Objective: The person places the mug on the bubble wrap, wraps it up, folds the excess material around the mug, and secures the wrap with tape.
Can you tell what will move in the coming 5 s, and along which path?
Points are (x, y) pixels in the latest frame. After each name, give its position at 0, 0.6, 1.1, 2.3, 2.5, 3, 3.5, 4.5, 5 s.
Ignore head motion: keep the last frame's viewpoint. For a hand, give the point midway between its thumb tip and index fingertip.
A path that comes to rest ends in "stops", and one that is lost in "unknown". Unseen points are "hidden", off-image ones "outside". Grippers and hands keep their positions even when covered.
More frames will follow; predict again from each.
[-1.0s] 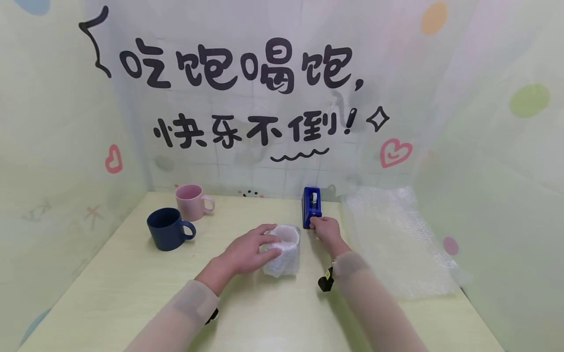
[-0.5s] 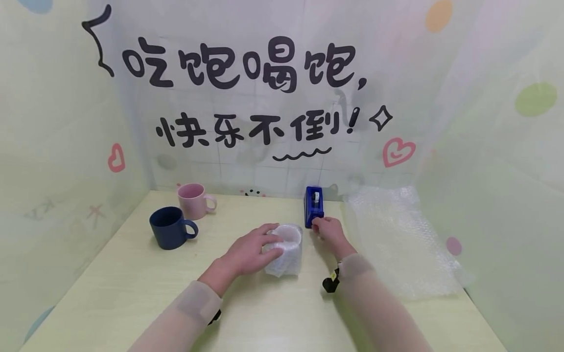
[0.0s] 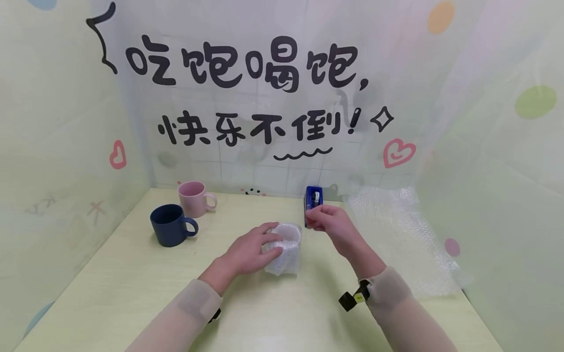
strip of clear tape: (306, 220) (286, 219) (286, 218) (284, 227) (284, 229) hidden hidden hidden hidden
left hand: (274, 245) (276, 242) (279, 245) (279, 246) (281, 246) (283, 243) (285, 248) (269, 218) (265, 216)
right hand: (297, 216) (279, 210) (280, 210) (279, 226) (278, 227) (277, 226) (277, 226) (289, 225) (274, 261)

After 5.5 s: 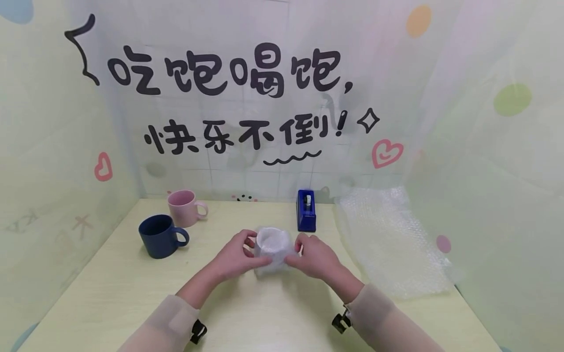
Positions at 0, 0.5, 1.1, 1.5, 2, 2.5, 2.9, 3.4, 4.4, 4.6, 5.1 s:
white bubble-wrapped mug: (274, 249) (273, 231) (276, 208) (280, 202) stops
clear bubble wrap sheet: (390, 242) (390, 242) (390, 242) (390, 242) (390, 242) (390, 242) (390, 242) (393, 241) (350, 225) (291, 238) (270, 262)
left hand: (256, 244) (255, 231) (258, 212) (263, 209) (262, 210) (248, 234) (241, 249) (244, 253) (228, 240) (214, 225) (229, 260)
right hand: (285, 257) (284, 232) (280, 216) (281, 212) (288, 212) (323, 224) (352, 244) (356, 254) (319, 251) (302, 271) (290, 297)

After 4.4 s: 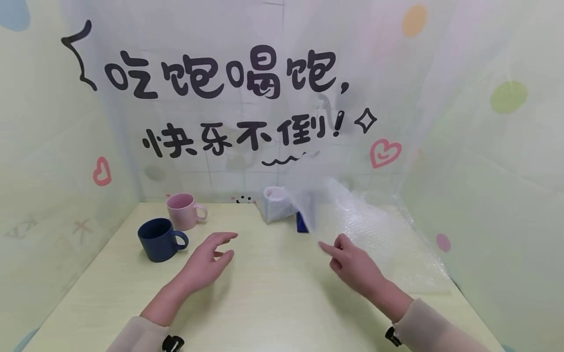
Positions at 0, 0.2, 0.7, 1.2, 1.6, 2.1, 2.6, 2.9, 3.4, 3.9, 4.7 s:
dark blue mug: (158, 240) (158, 240) (158, 240) (158, 240) (158, 240) (158, 240) (158, 240) (158, 240) (160, 240) (159, 240) (223, 219)
clear bubble wrap sheet: (348, 225) (289, 239) (269, 263) (268, 264) (267, 269) stops
left hand: (227, 241) (213, 227) (228, 262) (221, 278) (217, 276) (218, 275) (208, 243) (169, 216) (148, 229) (147, 235) (218, 218)
right hand: (318, 251) (300, 271) (289, 297) (307, 277) (304, 268) (303, 269) unknown

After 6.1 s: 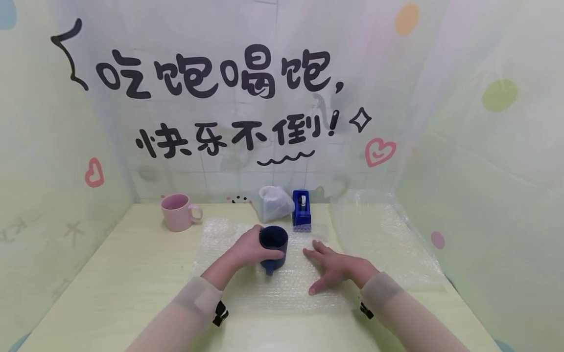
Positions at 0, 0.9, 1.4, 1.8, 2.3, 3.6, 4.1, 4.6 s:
left hand: (266, 241) (267, 240) (266, 240) (266, 240) (267, 240) (265, 241) (204, 223) (201, 237)

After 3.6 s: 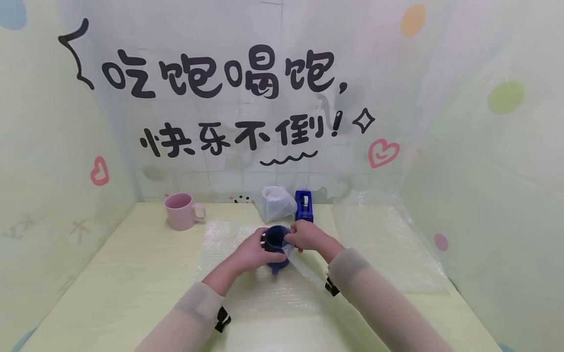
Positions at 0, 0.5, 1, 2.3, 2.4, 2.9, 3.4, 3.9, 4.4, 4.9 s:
clear bubble wrap sheet: (266, 275) (261, 272) (261, 273) (273, 278) (273, 278) (275, 278) stops
left hand: (268, 241) (207, 222) (203, 236) (263, 238) (260, 241) (261, 247) (259, 245) (259, 246) (262, 250) (260, 251)

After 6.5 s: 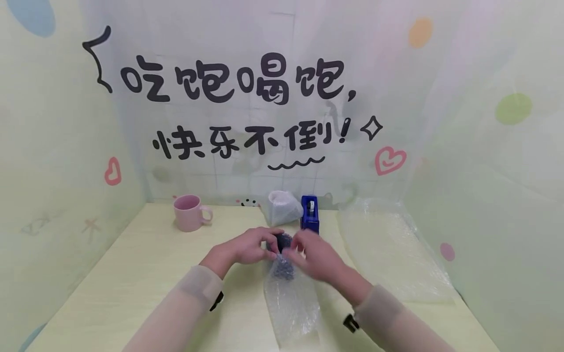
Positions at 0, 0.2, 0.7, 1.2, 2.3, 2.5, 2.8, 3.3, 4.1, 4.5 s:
clear bubble wrap sheet: (292, 286) (296, 277) (295, 278) (294, 268) (287, 264) stops
right hand: (277, 267) (277, 317) (273, 331) (272, 288) (273, 242) (280, 254) (278, 252) (277, 252) (276, 262) (281, 250)

